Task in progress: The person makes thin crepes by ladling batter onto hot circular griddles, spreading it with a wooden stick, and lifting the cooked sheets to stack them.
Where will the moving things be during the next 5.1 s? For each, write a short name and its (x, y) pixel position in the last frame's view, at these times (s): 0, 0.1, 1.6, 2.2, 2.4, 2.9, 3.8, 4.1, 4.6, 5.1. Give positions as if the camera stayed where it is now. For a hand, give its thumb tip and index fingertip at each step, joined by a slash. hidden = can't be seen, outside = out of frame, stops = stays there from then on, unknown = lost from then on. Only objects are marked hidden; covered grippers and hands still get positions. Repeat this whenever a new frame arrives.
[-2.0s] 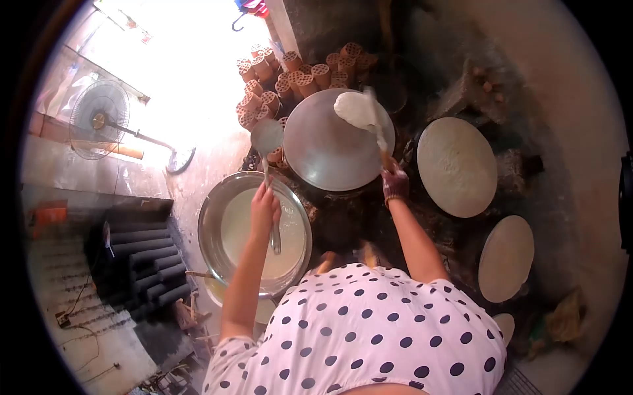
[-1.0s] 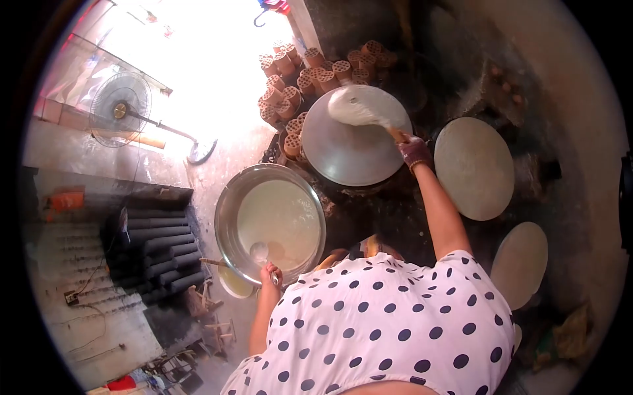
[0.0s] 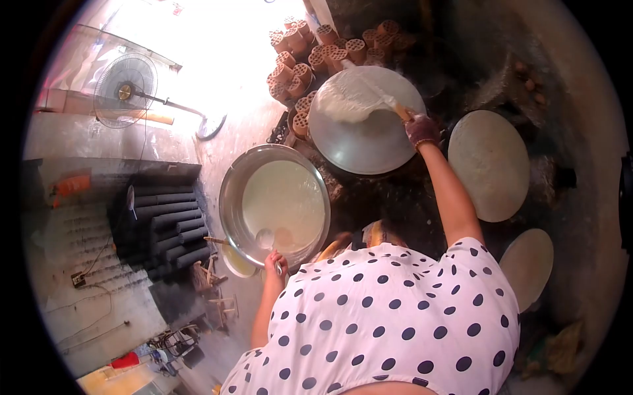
metal ladle: (272, 252) (274, 253) (279, 257) (256, 273) (255, 270) (264, 259) (298, 238) (301, 236) (312, 237) (345, 169)
long flat wooden spreading stick: (383, 96) (361, 114) (369, 161) (320, 162) (359, 176) (384, 179) (413, 159) (398, 124) (409, 142) (414, 161)
left hand: (273, 250)/(273, 255) (273, 252)/(273, 254) (280, 259)/(280, 260) (256, 278)/(260, 274) (256, 274)/(259, 271) (264, 265)/(267, 261) (299, 253)/(306, 240) (301, 249)/(307, 238) (312, 253)/(318, 241) (343, 190)/(349, 176)
right hand: (402, 124)/(403, 112) (390, 136)/(389, 124) (367, 176)/(368, 179) (323, 183)/(322, 189) (359, 200)/(357, 207) (388, 202)/(387, 210) (429, 193)/(425, 200) (420, 158)/(419, 155) (419, 168)/(422, 164) (431, 194)/(432, 182)

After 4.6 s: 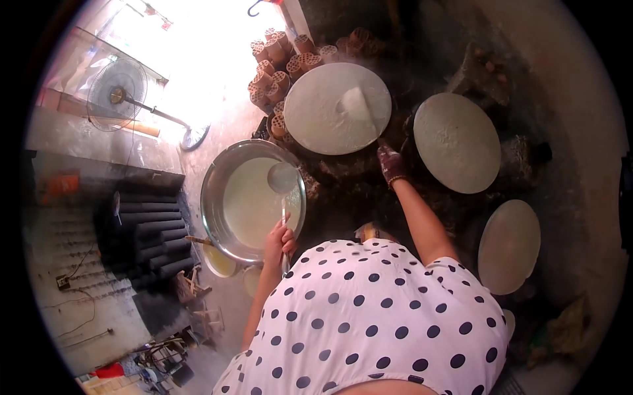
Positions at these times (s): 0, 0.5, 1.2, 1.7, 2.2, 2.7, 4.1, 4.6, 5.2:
metal ladle: (284, 209) (310, 136) (301, 155) (391, 219) (473, 291) (486, 310) outside outside (491, 362)
long flat wooden spreading stick: (374, 123) (379, 137) (353, 142) (377, 232) (495, 310) (505, 325) outside outside (464, 386)
thin round crepe: (509, 323) (509, 323) (509, 323) (509, 323) (491, 344) (501, 354) outside outside outside
left hand: (284, 225)/(289, 214) (308, 154)/(315, 143) (298, 163)/(306, 156) (366, 230)/(379, 224) (463, 292)/(466, 291) (478, 311)/(481, 313) outside outside (487, 364)/(484, 364)
right hand: (386, 145)/(389, 143) (398, 166)/(399, 156) (362, 158)/(359, 152) (391, 265)/(392, 254) (471, 333)/(479, 336) (491, 350)/(492, 350) outside outside (438, 392)/(444, 394)

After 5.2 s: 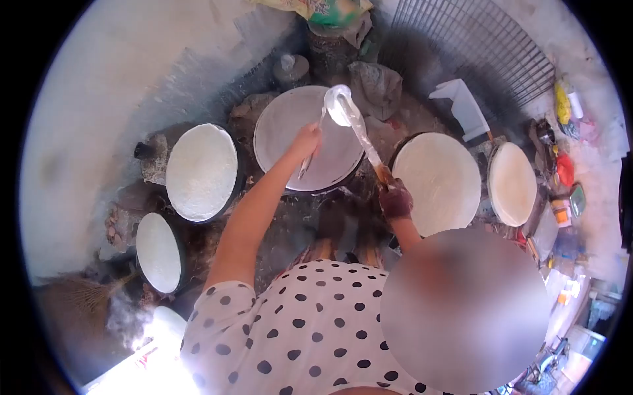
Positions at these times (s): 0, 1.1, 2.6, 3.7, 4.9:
metal ladle: (319, 126) (239, 200) (245, 230) (259, 258) (233, 295)
long flat wooden spreading stick: (367, 145) (329, 128) (312, 134) (322, 152) (296, 185)
left hand: (322, 132)/(327, 134) (238, 217)/(245, 207) (248, 249)/(252, 236) (264, 275)/(265, 263) (236, 309)/(240, 299)
right hand: (383, 186)/(387, 171) (335, 160)/(341, 148) (342, 147)/(337, 134) (360, 145)/(350, 137) (307, 210)/(311, 217)

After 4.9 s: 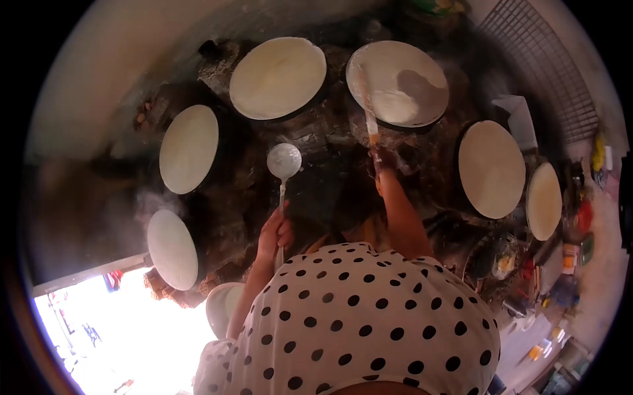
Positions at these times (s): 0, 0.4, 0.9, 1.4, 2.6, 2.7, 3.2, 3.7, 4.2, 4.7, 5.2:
metal ladle: (282, 196) (303, 184) (338, 159) (348, 148) (349, 156) (357, 146) (390, 111) (378, 119) (262, 176) (224, 185) (222, 185)
long flat wooden spreading stick: (371, 120) (391, 126) (419, 125) (434, 91) (428, 110) (436, 103) (405, 123) (421, 115) (354, 176) (309, 30) (296, 30)
left hand: (279, 213)/(288, 203) (298, 201)/(307, 189) (331, 177)/(340, 166) (341, 169)/(351, 157) (346, 170)/(352, 163) (353, 156)/(358, 152) (391, 109)/(393, 117) (374, 128)/(380, 123) (264, 194)/(269, 181) (226, 204)/(231, 194) (222, 201)/(228, 192)
right hand: (374, 148)/(374, 156) (402, 153)/(399, 162) (430, 148)/(423, 153) (437, 125)/(439, 116) (440, 134)/(438, 126) (442, 127)/(441, 122) (414, 154)/(414, 149) (427, 135)/(426, 129) (397, 171)/(397, 159) (317, 46)/(329, 44) (305, 49)/(320, 47)

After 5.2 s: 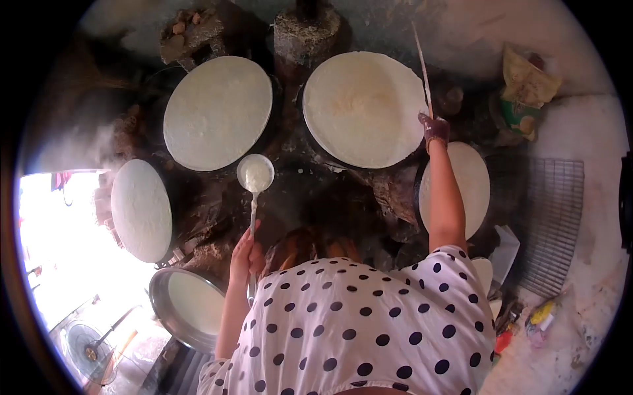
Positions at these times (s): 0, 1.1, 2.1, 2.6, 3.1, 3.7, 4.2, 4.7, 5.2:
metal ladle: (253, 212) (299, 262) (401, 341) (399, 342) (388, 331) (382, 328) (404, 328) (398, 350) (228, 371)
long flat wooden spreading stick: (426, 84) (546, 363) (482, 323) (499, 308) (496, 268) (507, 307) (534, 358) (472, 321) (307, 307)
thin round crepe: (365, 109) (500, 340) (480, 333) (484, 332) (484, 332) (484, 332) (484, 332) hidden hidden
thin round crepe: (482, 275) (482, 275) (482, 275) (482, 275) (440, 279) (463, 304) (514, 349) (449, 338) (449, 338)
left hand: (248, 237)/(256, 223) (274, 285)/(290, 268) (383, 361)/(391, 346) (376, 365)/(391, 349) (371, 353)/(379, 337) (368, 347)/(376, 331) (388, 346)/(397, 332) (380, 367)/(392, 356) (226, 376)/(229, 371)
right hand: (420, 112)/(430, 117) (504, 361)/(512, 356) (465, 331)/(464, 330) (473, 320)/(477, 317) (478, 293)/(478, 294) (489, 325)/(490, 321) (524, 364)/(527, 362) (459, 346)/(463, 343) (335, 338)/(331, 330)

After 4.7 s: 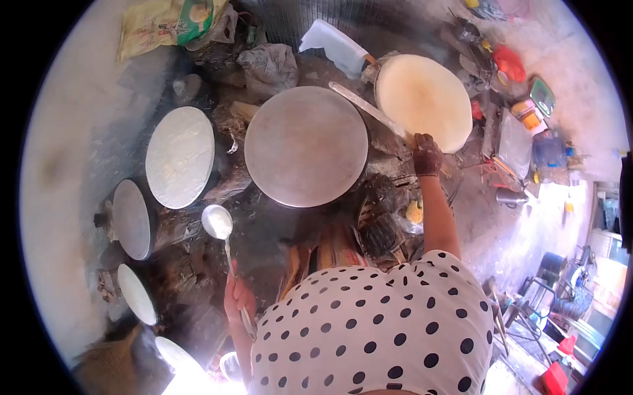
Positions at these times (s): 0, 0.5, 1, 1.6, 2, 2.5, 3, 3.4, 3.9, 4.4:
metal ladle: (228, 257) (253, 360) (282, 370) (262, 381) outside (225, 379) (173, 317) (123, 279) (127, 246) (125, 254)
long flat wooden spreading stick: (381, 117) (218, 281) (254, 362) (257, 377) outside (226, 355) (208, 299) (139, 256) (135, 240) (139, 244)
left hand: (231, 279)/(235, 264) (258, 365)/(251, 359) (284, 371)/(283, 367) (264, 382)/(261, 378) outside (229, 384)/(226, 376) (170, 317)/(171, 308) (121, 279)/(124, 273) (130, 249)/(132, 248) (127, 257)/(128, 254)
right hand: (420, 145)/(418, 137) (251, 283)/(250, 279) (251, 357)/(250, 354) (262, 375)/(258, 372) outside (250, 350)/(235, 351) (245, 305)/(234, 298) (167, 260)/(155, 251) (151, 256)/(148, 247) (149, 256)/(150, 248)

